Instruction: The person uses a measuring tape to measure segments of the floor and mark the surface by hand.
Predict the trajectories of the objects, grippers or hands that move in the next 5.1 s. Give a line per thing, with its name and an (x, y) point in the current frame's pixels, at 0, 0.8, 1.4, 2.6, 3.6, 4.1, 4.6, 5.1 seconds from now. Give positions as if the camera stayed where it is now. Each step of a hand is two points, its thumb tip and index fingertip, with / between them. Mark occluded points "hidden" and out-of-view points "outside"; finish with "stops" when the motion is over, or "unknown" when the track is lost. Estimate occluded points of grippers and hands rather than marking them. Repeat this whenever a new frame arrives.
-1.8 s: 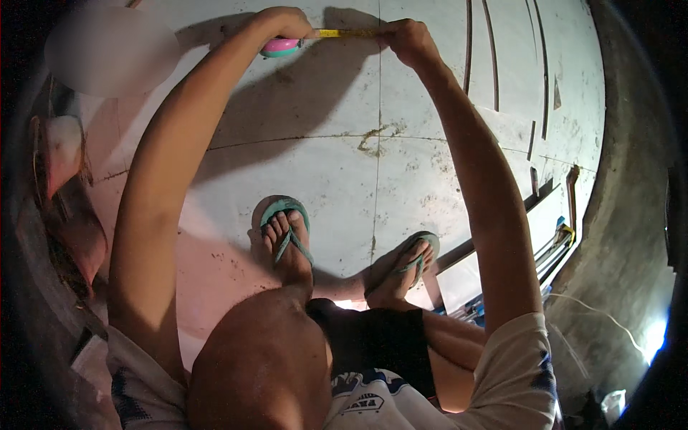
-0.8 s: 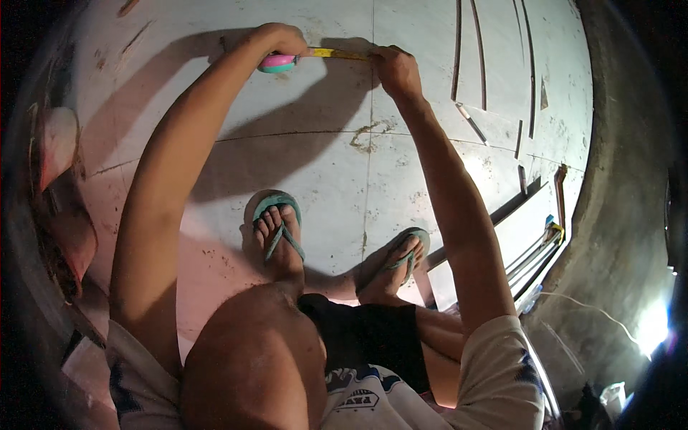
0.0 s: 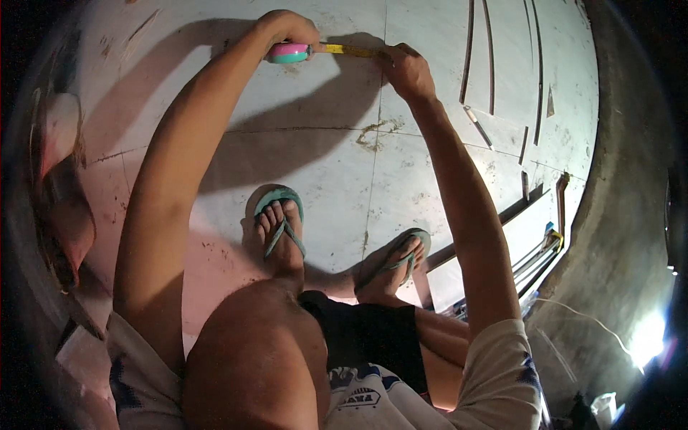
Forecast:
pink and teal tape measure: (290, 52) (291, 46) (297, 48) (293, 51) (294, 75) (288, 122) (286, 148) (302, 52)
left hand: (324, 54)/(307, 56) (311, 48)/(299, 50) (322, 43)/(302, 47) (337, 45)/(310, 53) (330, 71)/(301, 76) (328, 110)/(301, 116) (331, 128)/(304, 138) (342, 39)/(313, 47)
right hand: (387, 58)/(388, 55) (381, 62)/(384, 58) (390, 53)/(390, 45) (385, 50)/(388, 51) (383, 86)/(385, 86) (378, 126)/(384, 123) (385, 141)/(388, 140) (394, 47)/(397, 48)

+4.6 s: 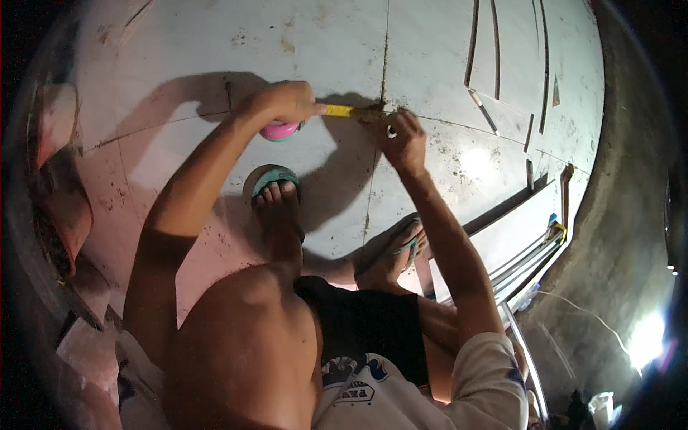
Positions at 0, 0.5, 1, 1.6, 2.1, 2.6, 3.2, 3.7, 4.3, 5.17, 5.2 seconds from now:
pink and teal tape measure: (282, 129) (298, 31) (290, 48) (293, 49) (296, 13) (290, 24) (297, 44) (287, 60) (283, 118) (251, 172) (249, 172)
left hand: (327, 107)/(300, 118) (338, 18)/(309, 26) (322, 35)/(297, 45) (328, 37)/(301, 45) (332, 1)/(309, 9) (323, 8)/(307, 13) (327, 35)/(312, 40) (322, 55)/(295, 60) (324, 105)/(298, 111) (288, 149)/(265, 165) (286, 149)/(264, 165)
right hand: (384, 120)/(388, 120) (392, 25)/(396, 27) (384, 44)/(389, 43) (384, 46)/(389, 44) (392, 4)/(399, 8) (388, 9)/(395, 13) (383, 40)/(394, 38) (380, 61)/(387, 61) (377, 113)/(382, 113) (398, 67)/(408, 35) (396, 59)/(408, 29)

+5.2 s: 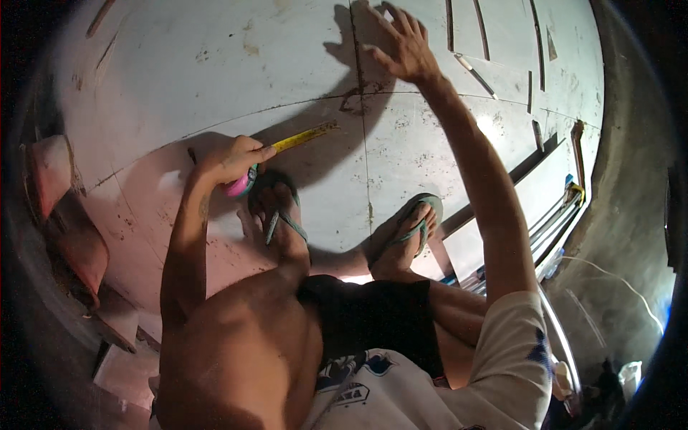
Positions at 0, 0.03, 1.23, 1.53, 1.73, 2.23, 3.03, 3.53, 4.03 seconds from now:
pink and teal tape measure: (241, 182) (240, 182) (234, 181) (237, 181) (235, 178) (240, 167) (261, 42) (249, 38) (251, 44)
left hand: (273, 152)/(255, 171) (272, 152)/(254, 172) (261, 144)/(248, 165) (262, 147)/(250, 167) (262, 146)/(250, 165) (266, 131)/(252, 151) (301, 23)/(279, 39) (282, 26)/(268, 35) (291, 31)/(268, 43)
right hand: (370, 46)/(373, 11) (366, 38)/(371, 4) (392, 112)/(368, 79) (397, 117)/(394, 100) (379, 79)/(377, 49) (377, 134)/(370, 112) (365, 9)/(361, 6) (359, 13)/(364, 16) (357, 22)/(362, 24)

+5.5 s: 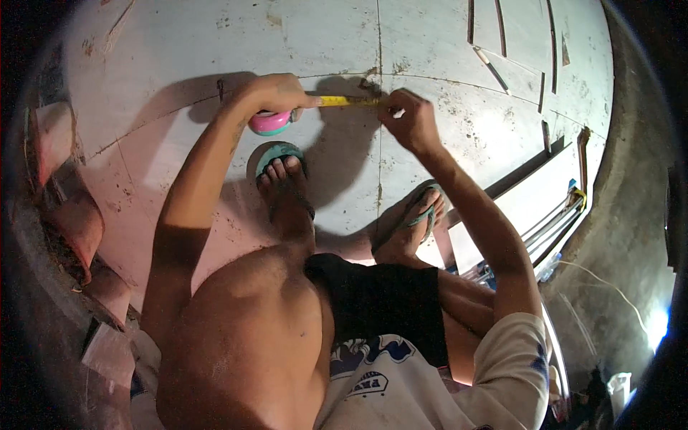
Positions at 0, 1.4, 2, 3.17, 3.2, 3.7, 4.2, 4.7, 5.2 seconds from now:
pink and teal tape measure: (271, 121) (280, 36) (278, 28) (281, 97) (284, 101) (264, 145) (238, 139) (270, 72) (279, 14)
left hand: (323, 103)/(290, 115) (328, 21)/(296, 31) (316, 19)/(298, 31) (325, 80)/(298, 90) (329, 83)/(300, 95) (312, 126)/(281, 140) (290, 109)/(265, 127) (317, 53)/(287, 67) (316, 2)/(292, 14)
right hand: (383, 108)/(387, 100) (387, 25)/(387, 16) (384, 21)/(383, 13) (379, 78)/(383, 75) (379, 80)/(384, 76) (395, 84)/(394, 63) (395, 113)/(383, 80) (386, 52)/(391, 36) outside

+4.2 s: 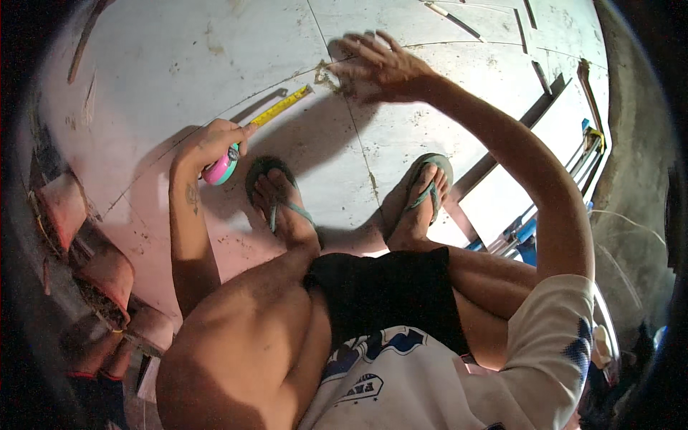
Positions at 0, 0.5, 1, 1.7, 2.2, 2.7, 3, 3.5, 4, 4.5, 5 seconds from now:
pink and teal tape measure: (220, 167) (230, 97) (222, 43) (230, 69) (258, 161) (262, 204) (250, 181) (231, 153) (223, 42) (219, 37) (217, 26)
left hand: (261, 125)/(243, 148) (269, 65)/(246, 87) (250, 19)/(234, 37) (267, 53)/(243, 67) (297, 132)/(275, 153) (295, 170)/(282, 193) (286, 145)/(268, 171) (269, 109)/(252, 140) (267, 13)/(248, 34) (254, 16)/(243, 30) (247, 10)/(238, 23)
right hand: (367, 98)/(342, 69) (335, 40)/(334, 23) outside (330, 33)/(332, 30) (358, 107)/(356, 98) (355, 94)/(335, 60) (355, 62)/(347, 36) (357, 71)/(345, 45) outside outside outside

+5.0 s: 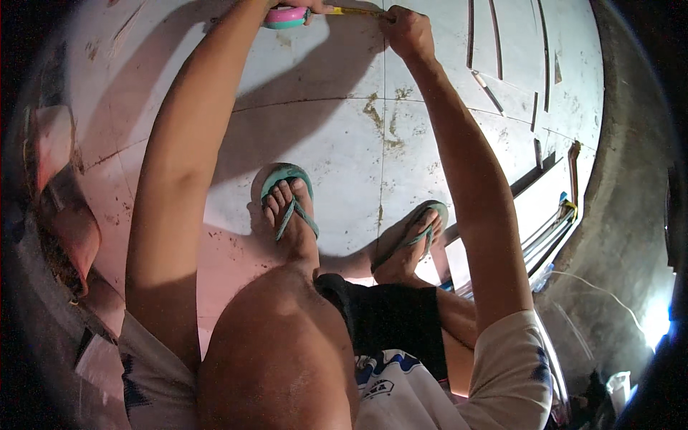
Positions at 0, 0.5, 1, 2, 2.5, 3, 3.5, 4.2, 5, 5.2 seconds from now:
pink and teal tape measure: (286, 16) (288, 26) (293, 22) (291, 114) (274, 178) (256, 177) (265, 177) (279, 186) (340, 235) (342, 234)
left hand: (321, 15)/(307, 23) (327, 20)/(307, 30) (324, 17)/(310, 25) (333, 101)/(305, 106) (317, 152)/(290, 172) (294, 138)/(275, 163) (302, 138)/(282, 165) (302, 130)/(296, 168) (374, 181)/(348, 217) (381, 184)/(359, 225)
right hand: (384, 18)/(387, 18) (384, 21)/(392, 24) (381, 22)/(390, 27) (384, 108)/(388, 108) (389, 133)/(395, 101) (408, 142)/(407, 126) (396, 134)/(403, 118) (450, 196)/(456, 196) (445, 156)/(449, 130) (439, 145)/(441, 126)

